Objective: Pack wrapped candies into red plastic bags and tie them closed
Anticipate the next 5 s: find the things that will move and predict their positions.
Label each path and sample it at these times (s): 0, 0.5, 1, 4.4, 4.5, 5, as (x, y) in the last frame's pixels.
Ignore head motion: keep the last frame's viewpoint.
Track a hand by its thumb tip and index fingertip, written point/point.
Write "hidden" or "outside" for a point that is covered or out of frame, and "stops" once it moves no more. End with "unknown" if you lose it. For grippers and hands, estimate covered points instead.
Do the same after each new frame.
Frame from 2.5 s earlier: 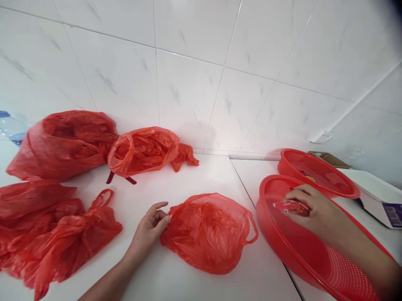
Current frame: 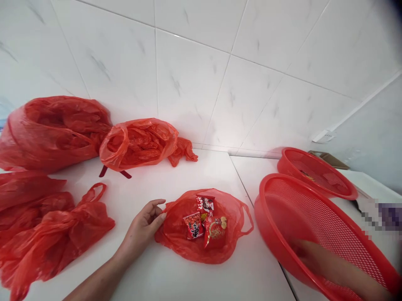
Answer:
red plastic bag: (201, 227) (199, 226) (202, 227) (188, 220) (189, 221) (199, 219)
left hand: (166, 213)/(165, 203) (167, 213)/(165, 203) (166, 213)/(165, 203) (185, 193)/(183, 204) (188, 196)/(183, 206) (196, 217)/(195, 196)

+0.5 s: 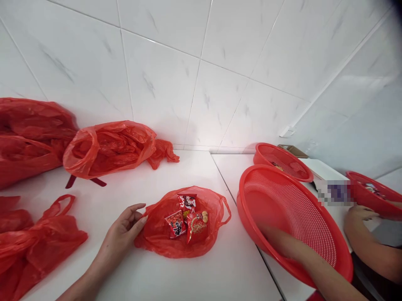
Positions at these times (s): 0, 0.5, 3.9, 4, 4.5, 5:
red plastic bag: (181, 224) (184, 225) (166, 219) (167, 220) (176, 215) (173, 220)
left hand: (147, 216)/(145, 207) (146, 217)/(146, 207) (164, 194)/(162, 205) (168, 196)/(163, 207) (176, 215)/(175, 196) (171, 205)/(181, 203)

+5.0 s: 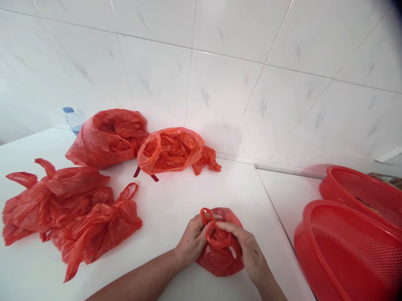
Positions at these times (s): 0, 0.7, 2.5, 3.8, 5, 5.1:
red plastic bag: (220, 242) (230, 242) (223, 241) (96, 193) stops
red plastic bag: (208, 160) (208, 160) (208, 160) (208, 160) (212, 206) (214, 207)
left hand: (216, 221)/(226, 221) (218, 244)/(226, 241) (224, 254)/(224, 225) (180, 219)/(184, 208) (193, 197)/(195, 200) (191, 194)/(192, 199)

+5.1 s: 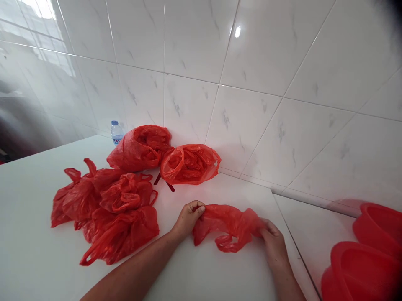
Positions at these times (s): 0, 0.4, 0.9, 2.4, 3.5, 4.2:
red plastic bag: (227, 227) (226, 226) (225, 217) (241, 222) (230, 237) (231, 246)
left hand: (206, 208)/(206, 213) (204, 205)/(201, 214) (206, 220)/(204, 214) (203, 206)/(208, 208) (207, 246)/(216, 221) (204, 266)/(203, 259)
right hand: (257, 227)/(253, 219) (261, 228)/(267, 226) (242, 231)/(237, 225) (305, 233)/(307, 229) (237, 254)/(238, 230) (267, 234)/(260, 242)

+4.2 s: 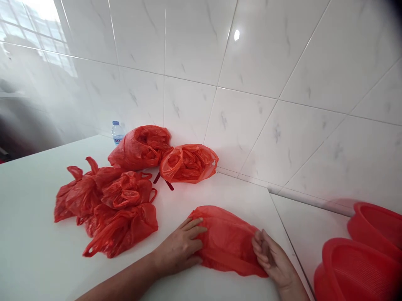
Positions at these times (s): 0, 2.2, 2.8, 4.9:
red plastic bag: (227, 241) (226, 239) (226, 240) (236, 256)
red perforated basket: (361, 272) hidden outside outside
red perforated basket: (377, 226) (377, 226) hidden outside
left hand: (201, 260)/(200, 253) (198, 225)/(199, 212) (197, 224)/(199, 212) (202, 239)/(202, 217)

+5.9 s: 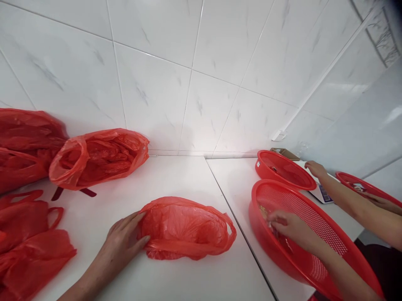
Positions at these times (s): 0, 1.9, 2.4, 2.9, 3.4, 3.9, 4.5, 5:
red plastic bag: (187, 228) (187, 231) (187, 230) (187, 230) (179, 232) (186, 230) stops
red-gold packet with small candies: (268, 217) (182, 239) stops
bunch of red and brown snack packets: hidden hidden hidden hidden (197, 232) (178, 222) stops

